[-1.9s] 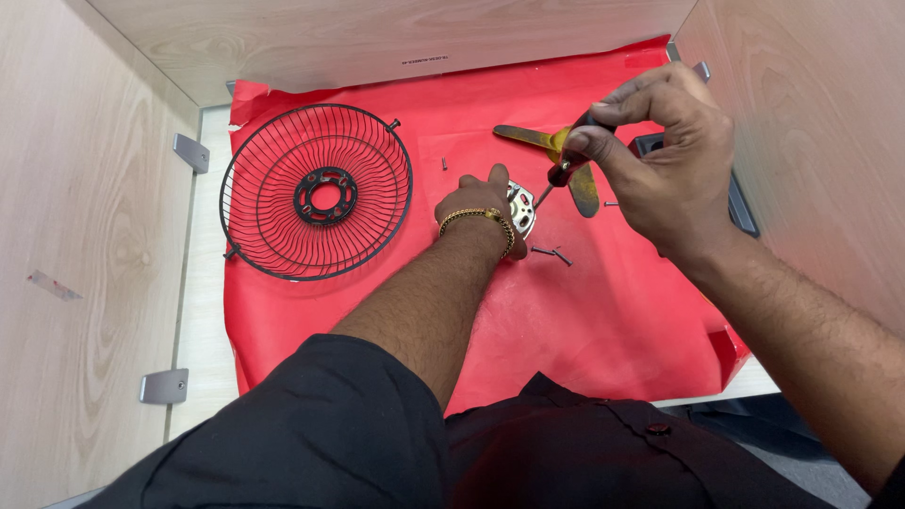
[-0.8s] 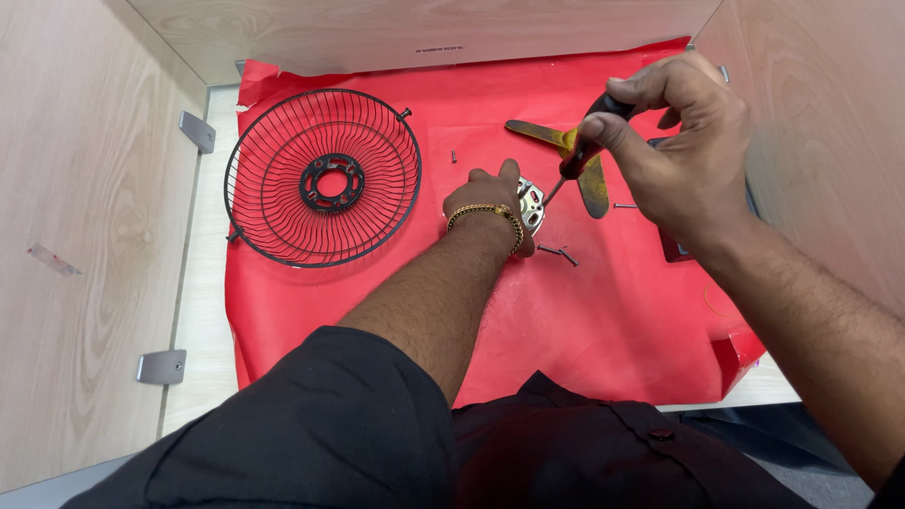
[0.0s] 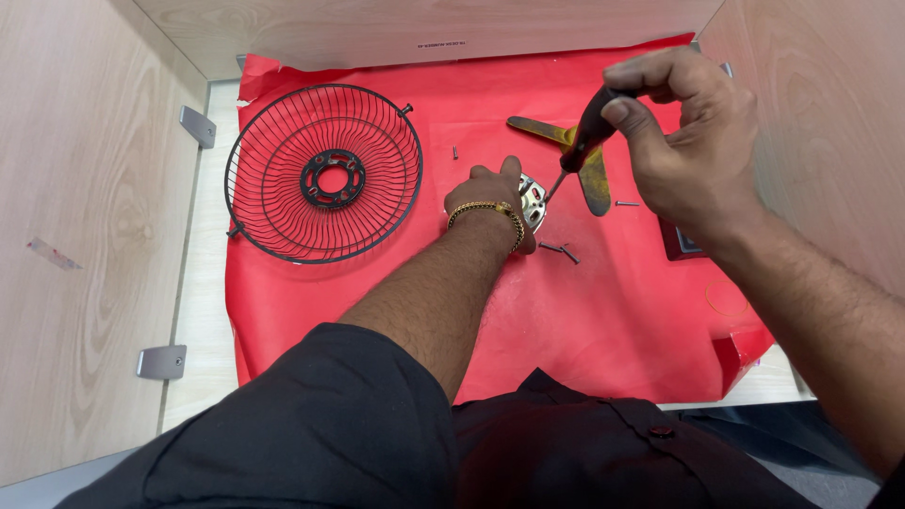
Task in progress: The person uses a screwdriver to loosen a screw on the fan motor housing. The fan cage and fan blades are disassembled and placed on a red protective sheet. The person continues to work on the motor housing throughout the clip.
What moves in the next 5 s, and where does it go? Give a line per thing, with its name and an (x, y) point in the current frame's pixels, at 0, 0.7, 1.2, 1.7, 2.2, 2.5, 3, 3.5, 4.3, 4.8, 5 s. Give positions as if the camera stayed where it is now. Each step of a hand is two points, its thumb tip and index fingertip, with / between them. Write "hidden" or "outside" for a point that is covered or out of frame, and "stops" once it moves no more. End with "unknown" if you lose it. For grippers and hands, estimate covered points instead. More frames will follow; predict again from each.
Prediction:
black-handled screwdriver: (580, 150) (580, 154) (578, 148) (577, 150) (578, 155) (577, 161) (588, 157) (587, 156) (586, 164) (569, 164) (569, 165)
right hand: (613, 103)/(617, 79) (601, 99)/(616, 91) (618, 103)/(617, 80) (603, 112)/(620, 90) (594, 108)/(609, 92) (598, 118)/(623, 101) (618, 118)/(642, 98) (633, 130)/(642, 102) (617, 135)/(635, 106) (591, 143)/(606, 118) (591, 131)/(601, 107)

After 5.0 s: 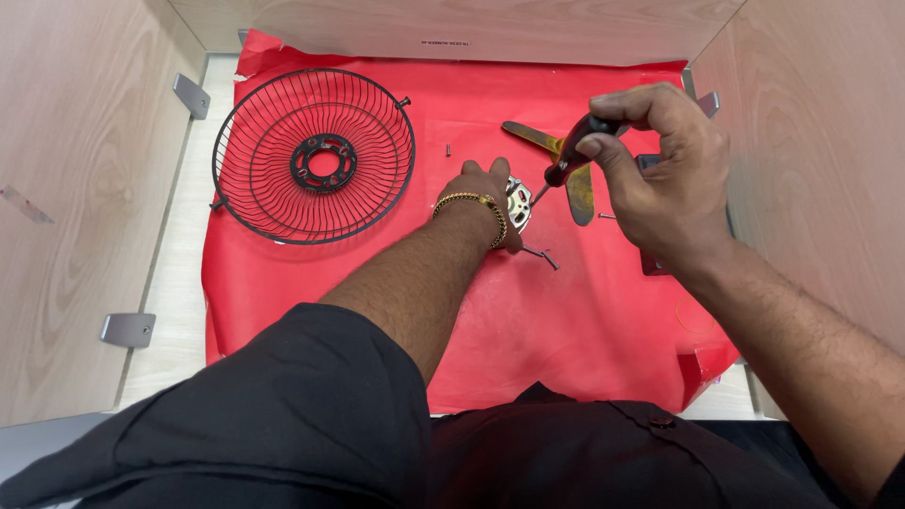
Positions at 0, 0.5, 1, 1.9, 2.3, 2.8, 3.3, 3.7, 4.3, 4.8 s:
right hand: (589, 134)/(601, 112) (605, 128)/(617, 104) (599, 121)/(619, 105) (620, 117)/(621, 87) (602, 125)/(619, 99) (604, 104)/(619, 96) (623, 114)/(628, 91) (619, 122)/(618, 94) (592, 123)/(603, 88) (586, 128)/(616, 112)

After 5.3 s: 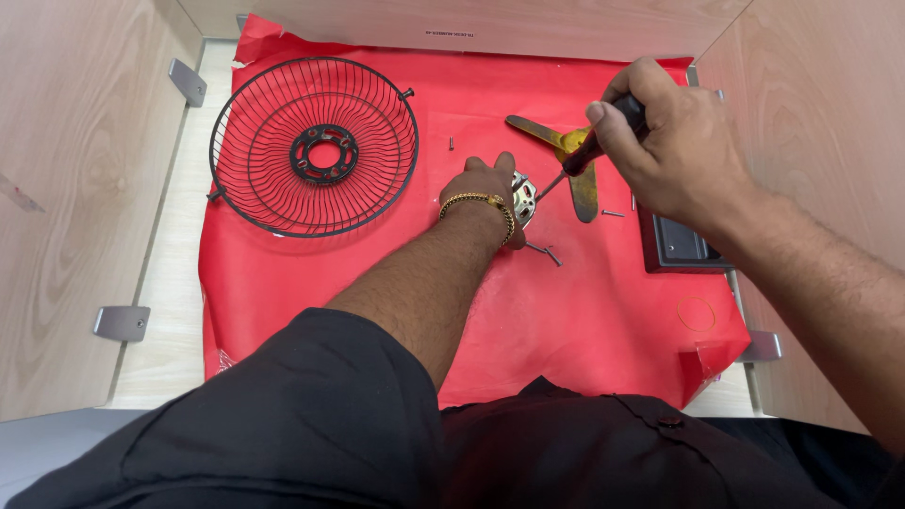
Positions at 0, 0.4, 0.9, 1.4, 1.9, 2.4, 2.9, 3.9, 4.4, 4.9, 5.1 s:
right hand: (604, 115)/(622, 111) (616, 115)/(630, 101) (614, 110)/(633, 107) (604, 120)/(634, 99) (614, 117)/(642, 104) (619, 112)/(654, 98) (606, 130)/(631, 102) (608, 111)/(638, 91) (623, 122)/(643, 90) (611, 114)/(634, 88) (600, 104)/(631, 94)

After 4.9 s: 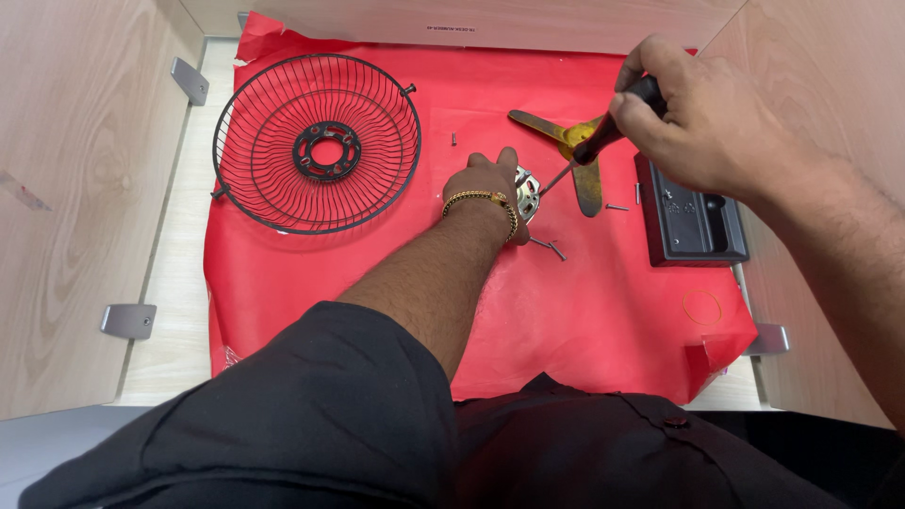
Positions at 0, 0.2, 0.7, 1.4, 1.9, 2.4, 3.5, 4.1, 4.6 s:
right hand: (617, 108)/(641, 81) (607, 97)/(637, 88) (605, 104)/(633, 88) (617, 98)/(641, 86) (614, 111)/(646, 93) (614, 113)/(643, 95) (616, 104)/(627, 100) (617, 114)/(634, 94) (617, 100)/(644, 94)

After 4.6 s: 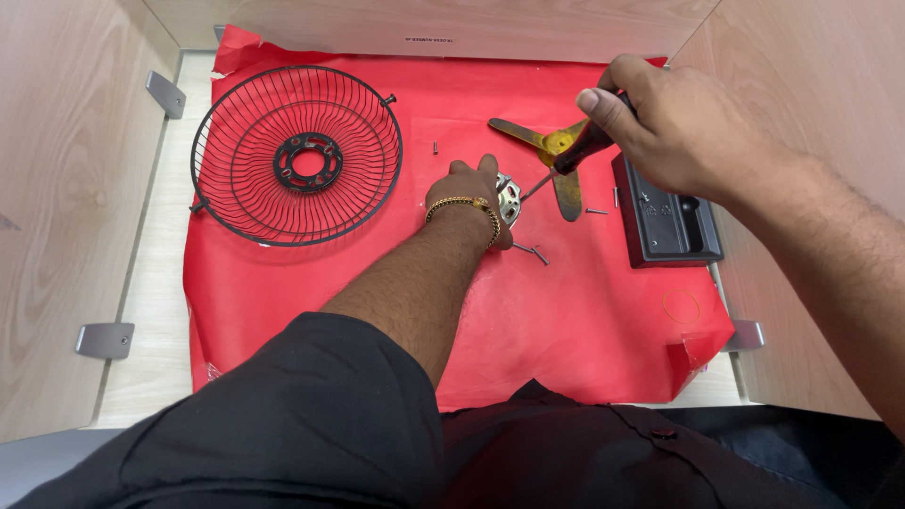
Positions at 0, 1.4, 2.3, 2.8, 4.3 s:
metal fan motor housing: (505, 202) (505, 203) (503, 201) (503, 201) (495, 217)
left hand: (499, 247)/(479, 177) (497, 247)/(478, 177) (500, 247)/(478, 174) (501, 248)/(477, 175) (529, 249)/(494, 192)
right hand: (593, 107)/(619, 101) (590, 102)/(617, 99) (583, 107)/(610, 99) (584, 119)/(613, 100) (602, 132)/(620, 107)

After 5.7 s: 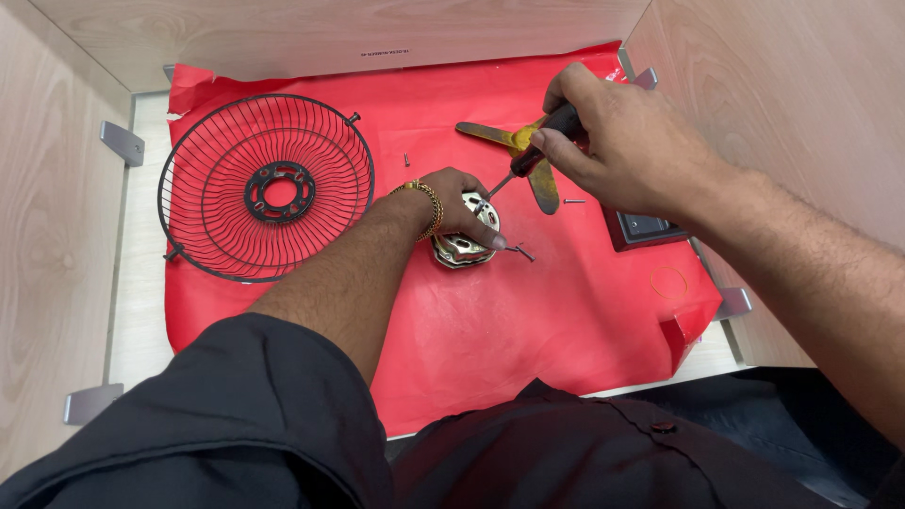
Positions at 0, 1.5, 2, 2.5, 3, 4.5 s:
black-handled screwdriver: (530, 157) (509, 150) stops
left hand: (496, 250)/(483, 208) (511, 235)/(480, 197) stops
right hand: (544, 143)/(566, 108) (510, 137)/(538, 101) (524, 127)/(542, 102) (518, 121)/(545, 102) (525, 129)/(537, 98) (533, 126)/(545, 97)

